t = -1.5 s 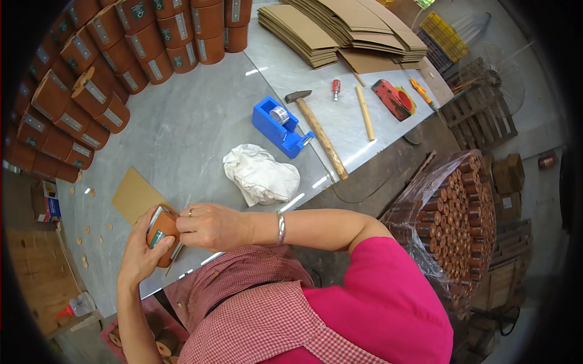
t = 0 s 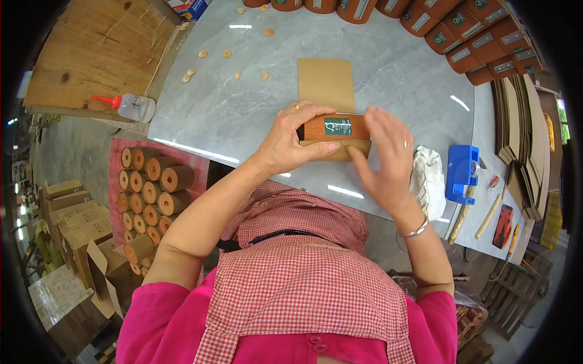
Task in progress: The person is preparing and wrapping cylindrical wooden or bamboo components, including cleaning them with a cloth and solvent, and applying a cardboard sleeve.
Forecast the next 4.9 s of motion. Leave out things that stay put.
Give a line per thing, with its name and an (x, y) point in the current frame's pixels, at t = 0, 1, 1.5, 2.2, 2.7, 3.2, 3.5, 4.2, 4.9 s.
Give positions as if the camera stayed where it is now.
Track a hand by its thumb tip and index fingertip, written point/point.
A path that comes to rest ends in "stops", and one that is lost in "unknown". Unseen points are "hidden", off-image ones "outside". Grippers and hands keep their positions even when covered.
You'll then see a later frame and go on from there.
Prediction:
terracotta cylinder with green label: (335, 130) (311, 102) (306, 85) (309, 75) (323, 119) (318, 175) (300, 181) (328, 176) (324, 168)
brown cardboard sleeve: (326, 96) (306, 103) (297, 84) (305, 75) (324, 124) (328, 182) (300, 183) (327, 177) (323, 168)
left hand: (331, 149)/(329, 114) (298, 125)/(302, 75) (305, 107)/(308, 78) (301, 93)/(305, 86) (325, 160)/(321, 119) (310, 218)/(324, 151) (290, 149)/(310, 153) (325, 176)/(339, 166) (330, 166)/(335, 147)
right hand: (349, 150)/(361, 118) (309, 131)/(304, 91) (310, 114)/(310, 79) (295, 95)/(309, 77) (315, 151)/(327, 110) (318, 216)/(338, 141) (313, 212)/(321, 151) (336, 232)/(314, 207) (305, 202)/(323, 140)

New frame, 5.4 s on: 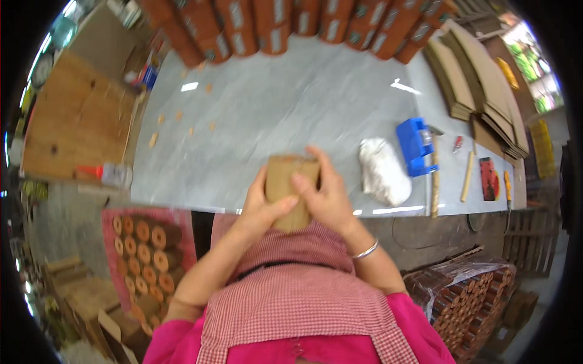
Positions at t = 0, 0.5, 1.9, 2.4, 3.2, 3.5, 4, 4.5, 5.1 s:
terracotta cylinder with green label: (291, 189) (284, 186) (293, 215) (286, 229) (306, 170) (403, 111) (414, 113) (420, 114) (421, 114)
brown cardboard sleeve: (291, 192) (283, 187) (292, 217) (284, 232) (304, 174) (403, 111) (414, 113) (420, 114) (421, 114)
strip of clear tape: hidden hidden hidden hidden (436, 174) (420, 149) (418, 151) (427, 165) (426, 169)
left hand: (295, 198)/(285, 163) (286, 194)/(276, 163) (293, 228)/(284, 195) (283, 245)/(278, 209) (301, 183)/(313, 151) (405, 106)/(404, 110) (420, 104)/(413, 112) (429, 107)/(418, 113) (430, 107)/(418, 112)
right hand: (292, 179)/(311, 147) (281, 184)/(305, 138) (303, 215)/(305, 184) (301, 219)/(301, 213) (435, 171)/(434, 170) (424, 151)/(417, 160) (418, 152)/(412, 162) (432, 166)/(426, 179) (425, 173)/(420, 186)

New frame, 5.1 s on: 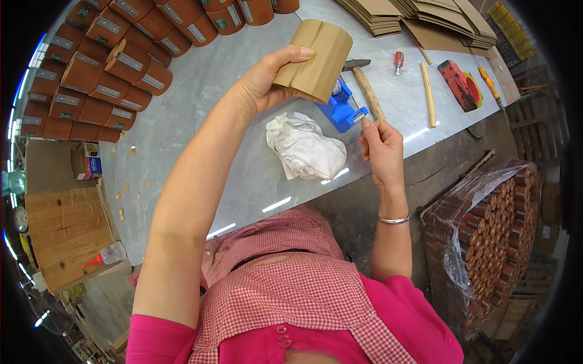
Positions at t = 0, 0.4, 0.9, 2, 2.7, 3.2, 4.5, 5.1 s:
terracotta cylinder with green label: (313, 61) (314, 64) (286, 115) (260, 143) (233, 180) (203, 199) (189, 208) (161, 233)
brown cardboard sleeve: (313, 61) (314, 64) (286, 115) (260, 143) (233, 180) (199, 219) (185, 222) (179, 246)
strip of clear tape: (361, 116) (369, 117) (290, 119) (269, 148) (234, 176) hidden hidden hidden
left hand: (310, 51)/(318, 58) (318, 58)/(322, 58) (307, 133)/(286, 90) (265, 174)/(254, 116) (210, 182)/(238, 149) (220, 236)/(185, 180) (215, 227)/(175, 187) (181, 256)/(144, 231)
right hand: (363, 121)/(362, 139) (374, 116)/(374, 133) (290, 127)/(302, 131) (262, 145)/(300, 148) (234, 169)/(266, 166) (224, 222)/(202, 171) (208, 229)/(167, 208) (201, 257)/(166, 210)

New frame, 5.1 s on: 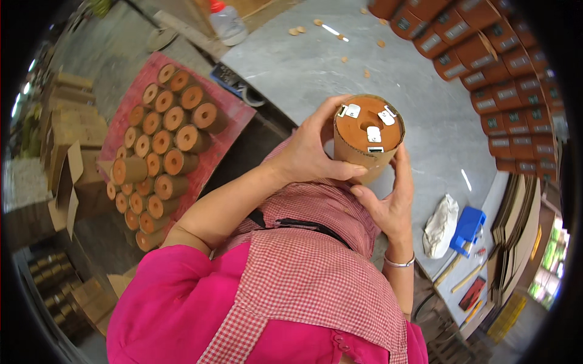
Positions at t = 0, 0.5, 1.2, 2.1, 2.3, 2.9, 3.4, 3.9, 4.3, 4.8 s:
terracotta cylinder with green label: (368, 130) (244, 162) (141, 127) (143, 140) (168, 138) (137, 133) (141, 130) (228, 73) (334, 139) (322, 119)
brown cardboard sleeve: (362, 159) (255, 163) (151, 132) (148, 141) (169, 140) (145, 136) (145, 135) (227, 81) (321, 142) (298, 122)
white cloth: (441, 226) (441, 226) (441, 226) (441, 226) (441, 226) (441, 226) (441, 226) (438, 221) (346, 117) (326, 165)
left hand: (361, 172)/(359, 101) (262, 171)/(271, 129) (138, 138)/(143, 117) (151, 148)/(154, 132) (165, 130)/(171, 122) (158, 127)/(143, 148) (154, 105)/(139, 120) (253, 98)/(226, 72) (341, 175)/(344, 113) (323, 150)/(316, 92)
right hand: (351, 188)/(395, 134) (279, 175)/(288, 137) (281, 162)/(283, 131) (289, 175)/(293, 150) (323, 171)/(322, 155) (442, 191)/(447, 189) (417, 203)/(429, 194) (432, 223)/(441, 219) (354, 135)/(359, 116) (334, 185)/(333, 164)

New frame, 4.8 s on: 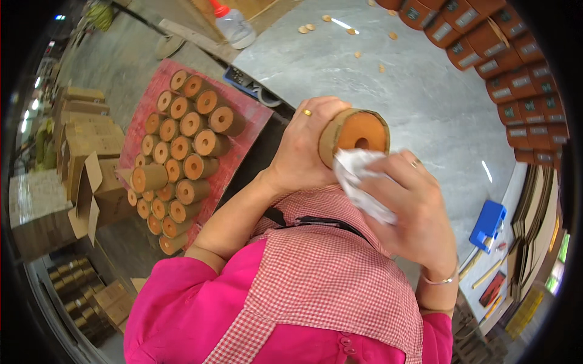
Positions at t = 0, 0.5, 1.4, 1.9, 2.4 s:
terracotta cylinder with green label: (359, 139) (158, 112) (152, 139) stops
brown cardboard sleeve: (332, 141) (170, 114) (161, 142) stops
white cloth: (363, 182) (443, 180) (455, 184) (426, 169) (417, 163)
left hand: (354, 161)/(344, 102) (188, 107)/(161, 108) (172, 131)/(154, 154) (249, 159)/(235, 145) (254, 180)/(240, 166)
right hand: (371, 201)/(369, 182) (443, 172)/(446, 167) (459, 178)/(464, 176) (423, 177)/(433, 165) (413, 166)/(419, 153)

